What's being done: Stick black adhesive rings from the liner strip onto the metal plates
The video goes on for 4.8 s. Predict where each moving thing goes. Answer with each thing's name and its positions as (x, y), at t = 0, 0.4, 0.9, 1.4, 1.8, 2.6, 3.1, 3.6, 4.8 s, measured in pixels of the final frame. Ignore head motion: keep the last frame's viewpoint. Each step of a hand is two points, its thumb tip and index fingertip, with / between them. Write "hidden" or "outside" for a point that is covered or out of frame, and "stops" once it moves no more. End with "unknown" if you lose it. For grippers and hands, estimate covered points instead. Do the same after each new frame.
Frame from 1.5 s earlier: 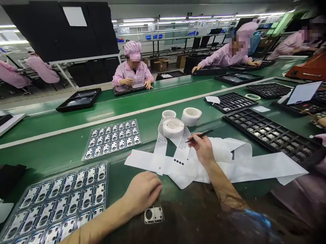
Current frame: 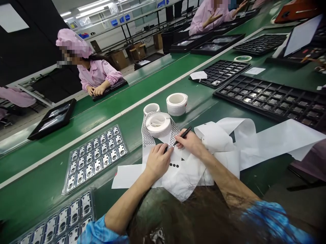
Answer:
black tweezers: (182, 136) (182, 136) (183, 135) (182, 135) (183, 135) (184, 135) (184, 136) (208, 192) (176, 237)
metal plate: (157, 236) (157, 236) (157, 236) (157, 236) (157, 236) (157, 236) (157, 236) hidden outside
left hand: (167, 155)/(173, 149) (167, 154)/(173, 149) (167, 154)/(173, 149) (167, 154)/(173, 149) (167, 154)/(173, 149) (167, 154)/(173, 149) (169, 153)/(171, 152) (161, 226)/(166, 220) outside
right hand: (173, 137)/(179, 138) (174, 137)/(177, 139) (175, 137)/(178, 139) (175, 137)/(178, 139) (175, 137)/(179, 138) (176, 137)/(179, 137) (176, 136)/(180, 136) (186, 187)/(196, 188) outside/(165, 238)

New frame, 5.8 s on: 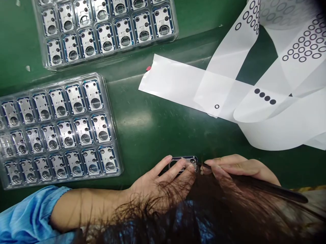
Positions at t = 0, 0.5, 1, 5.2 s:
right hand: (207, 162)/(211, 163) (228, 180)/(222, 173) (228, 181)/(221, 173) unknown

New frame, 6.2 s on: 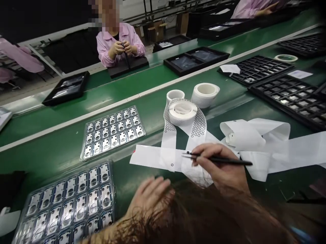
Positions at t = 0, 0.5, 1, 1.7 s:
black tweezers: (219, 159) (185, 130) (185, 132) (184, 133)
left hand: (170, 198)/(171, 186) (167, 134)/(167, 134) (167, 135)/(169, 136) (167, 135)/(169, 135)
right hand: (195, 159)/(201, 163) (173, 129)/(177, 130) (173, 132)/(176, 132) (174, 134)/(175, 134)

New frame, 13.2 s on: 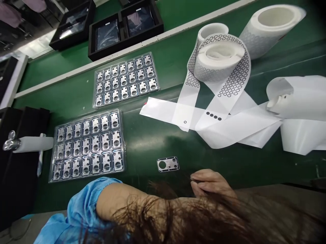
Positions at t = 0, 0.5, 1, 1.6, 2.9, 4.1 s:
loosely rolled white liner strip: (298, 98) (298, 98) (298, 98) (298, 98) (312, 88) (304, 94)

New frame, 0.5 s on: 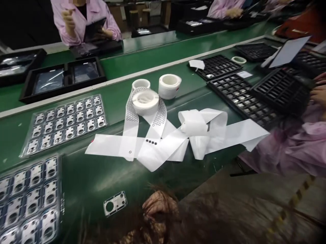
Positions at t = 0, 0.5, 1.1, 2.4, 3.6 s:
black tweezers: hidden (236, 162) (249, 118) (218, 108) (219, 107)

